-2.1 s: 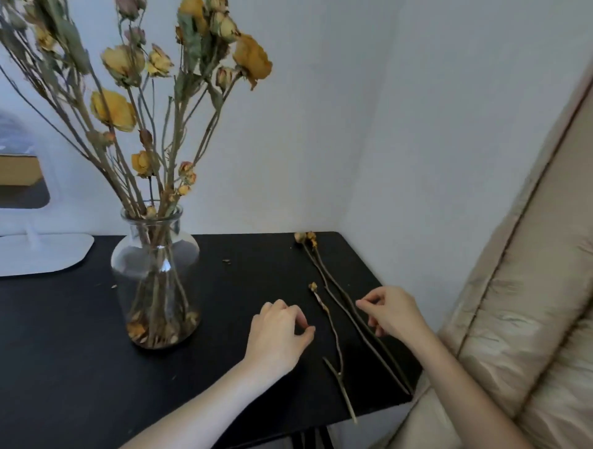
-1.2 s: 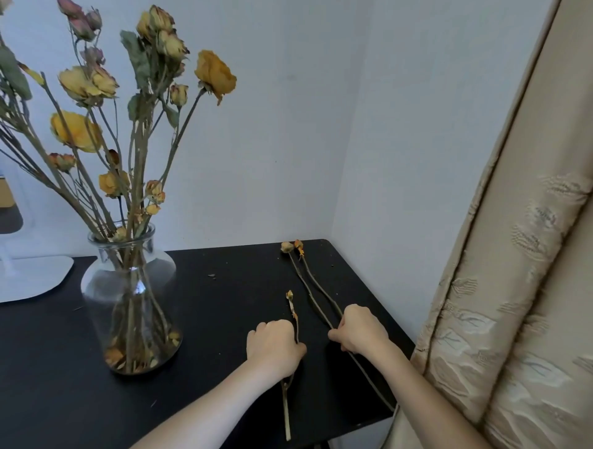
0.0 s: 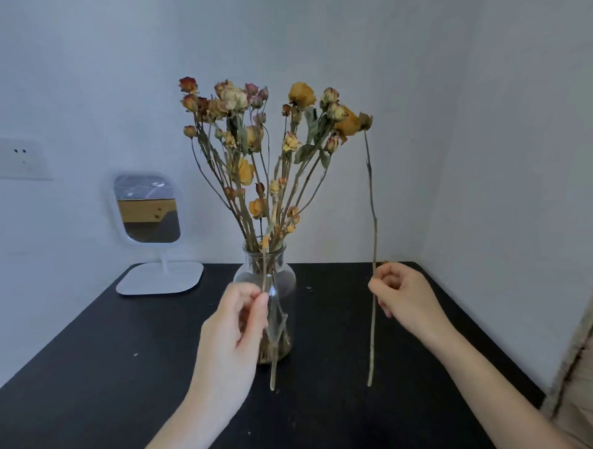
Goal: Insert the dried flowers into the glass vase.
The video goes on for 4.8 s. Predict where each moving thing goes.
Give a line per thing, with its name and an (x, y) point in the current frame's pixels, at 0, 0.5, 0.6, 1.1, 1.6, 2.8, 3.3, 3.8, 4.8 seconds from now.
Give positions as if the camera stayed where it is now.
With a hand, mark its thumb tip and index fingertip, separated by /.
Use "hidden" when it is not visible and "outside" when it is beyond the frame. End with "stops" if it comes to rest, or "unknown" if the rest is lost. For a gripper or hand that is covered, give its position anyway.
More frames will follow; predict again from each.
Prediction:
clear glass vase: (272, 304) (272, 304) (272, 304) (272, 304) (272, 304) (272, 304) (265, 307) (257, 315) (266, 319)
short forked dried flower stem: (269, 310) (175, 171) (187, 174) (247, 220) (254, 217) hidden hidden hidden hidden
long-stemmed pale dried rose: (375, 250) (372, 238) (373, 238) (370, 247) (366, 249) (363, 245) (388, 178) (396, 163) (411, 155)
bouquet of dried roses: (267, 167) (267, 167) (267, 167) (267, 167) (267, 167) (267, 167) (268, 166) (257, 164) (255, 167)
left hand: (266, 298)/(269, 304) (195, 188)/(201, 192) (203, 183)/(208, 190) (252, 217)/(250, 211) (261, 207)/(259, 205) (261, 253)/(252, 249) (288, 265)/(258, 240) (276, 274)/(258, 248) (291, 279)/(261, 245)
right hand: (365, 280)/(367, 281) (361, 273)/(362, 275) (361, 274)/(363, 275) (359, 280)/(362, 280) (356, 282)/(359, 283) (354, 275)/(354, 276) (358, 235)/(355, 238) (359, 225)/(354, 230) (370, 220)/(363, 227)

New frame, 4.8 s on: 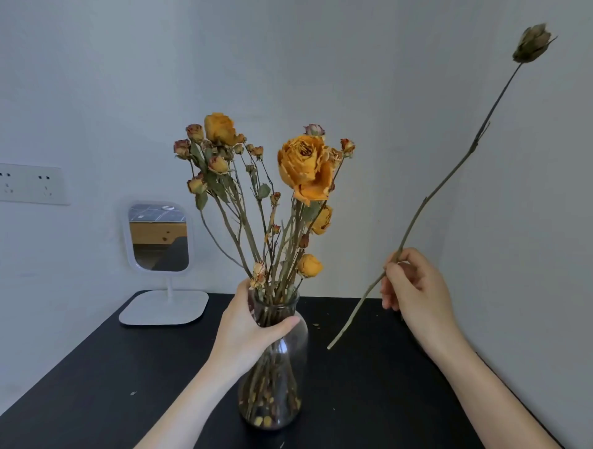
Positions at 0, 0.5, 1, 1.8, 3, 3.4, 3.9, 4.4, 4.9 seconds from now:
clear glass vase: (273, 363) (271, 365) (272, 354) stops
long-stemmed pale dried rose: (426, 200) (443, 182) (435, 174) (358, 152) (324, 153) (332, 203) (333, 224) (304, 217) (290, 220)
left hand: (301, 321)/(272, 283) (297, 325)/(266, 277) (295, 313)/(270, 279) (296, 309)/(274, 279) (298, 310)/(274, 278) (298, 313)/(281, 283) stops
right hand: (384, 262)/(377, 269) (381, 245)/(375, 253) (359, 237)/(349, 241) (293, 258)/(289, 256) (293, 252)/(289, 247) (283, 281)/(279, 274) (278, 275)/(278, 274) (273, 270)/(269, 276) (275, 268)/(268, 269)

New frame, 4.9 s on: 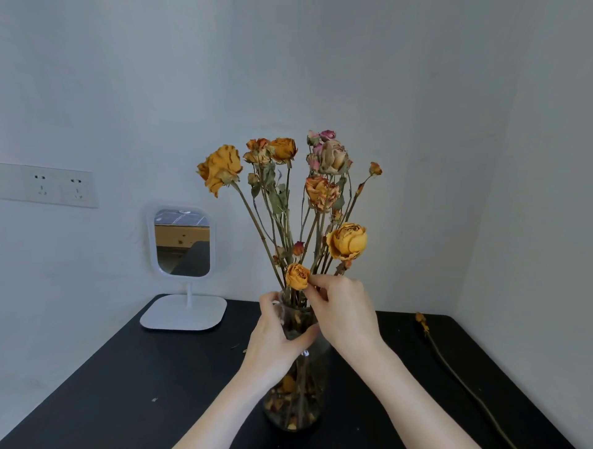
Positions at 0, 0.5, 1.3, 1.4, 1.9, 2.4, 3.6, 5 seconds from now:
long-stemmed orange dried rosebud: (461, 380) (467, 395) (474, 413) (455, 390) (409, 320) (403, 297) (482, 205) (342, 229)
left hand: (321, 328)/(288, 294) (320, 326)/(286, 292) (317, 323)/(284, 297) (317, 322)/(284, 298) (310, 331)/(291, 305) (313, 324)/(290, 298) stops
right hand: (303, 279)/(296, 280) (414, 343)/(421, 345) (454, 393)/(463, 403) (435, 370)/(441, 381) (396, 322)/(397, 334) (384, 312)/(382, 319) (393, 243)/(378, 250) (312, 255)/(312, 257)

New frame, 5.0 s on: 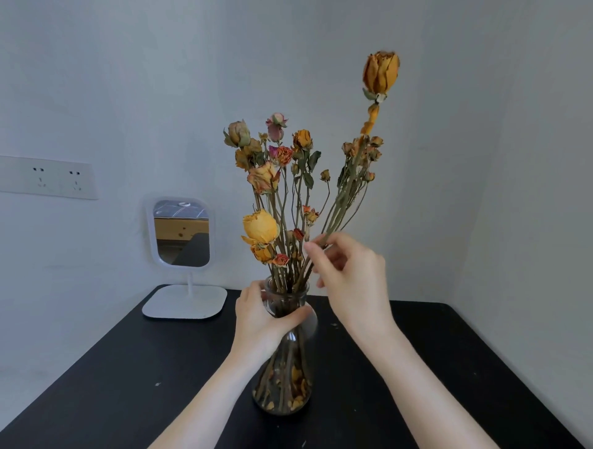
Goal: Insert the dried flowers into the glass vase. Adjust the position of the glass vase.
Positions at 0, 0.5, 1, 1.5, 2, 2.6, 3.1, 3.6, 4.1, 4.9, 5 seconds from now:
long-stemmed orange dried rosebud: (335, 215) (305, 237) (301, 240) hidden hidden hidden hidden hidden hidden hidden hidden
bouquet of dried roses: (292, 199) (293, 196) (293, 196) (298, 198) (301, 195) (299, 192) (303, 194) (298, 193) (302, 192) stops
left hand: (311, 307)/(284, 283) (312, 306)/(288, 285) (310, 307)/(285, 285) (304, 317)/(291, 290) (287, 289)/(291, 279) (301, 289)/(298, 269) (298, 292)/(295, 278) (291, 295)/(287, 283) (280, 306)/(276, 270) (304, 389)/(279, 318) (304, 383)/(282, 319)
right hand: (308, 242)/(308, 244) (294, 254)/(296, 252) (296, 243)/(295, 243) (327, 277)/(326, 279) (293, 292)/(291, 286) (292, 281)/(287, 280) (290, 297)/(293, 280) (301, 288)/(301, 270) (320, 295)/(313, 265) (282, 322)/(287, 300) (284, 316)/(289, 296)

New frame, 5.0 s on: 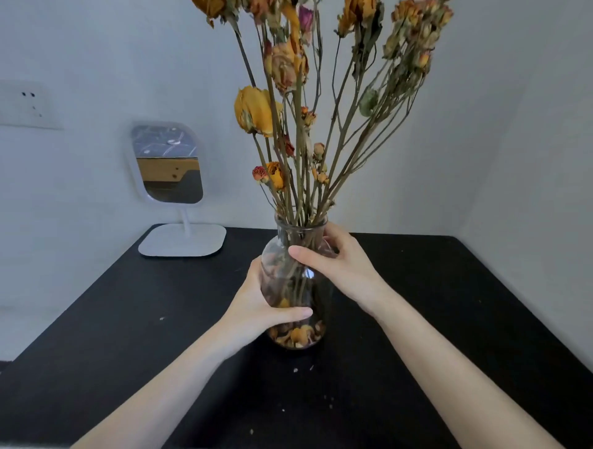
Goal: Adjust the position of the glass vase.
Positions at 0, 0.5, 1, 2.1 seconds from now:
clear glass vase: (297, 284) (307, 214) (305, 211) (300, 205)
bouquet of dried roses: (310, 97) (323, 64) (316, 86) (308, 89)
left hand: (312, 314)/(285, 253) (318, 231)/(290, 197) (314, 225)/(287, 194) (311, 226)/(276, 200)
right hand: (289, 248)/(293, 228) (302, 181)/(306, 170) (301, 185)/(302, 175) (298, 181)/(306, 171)

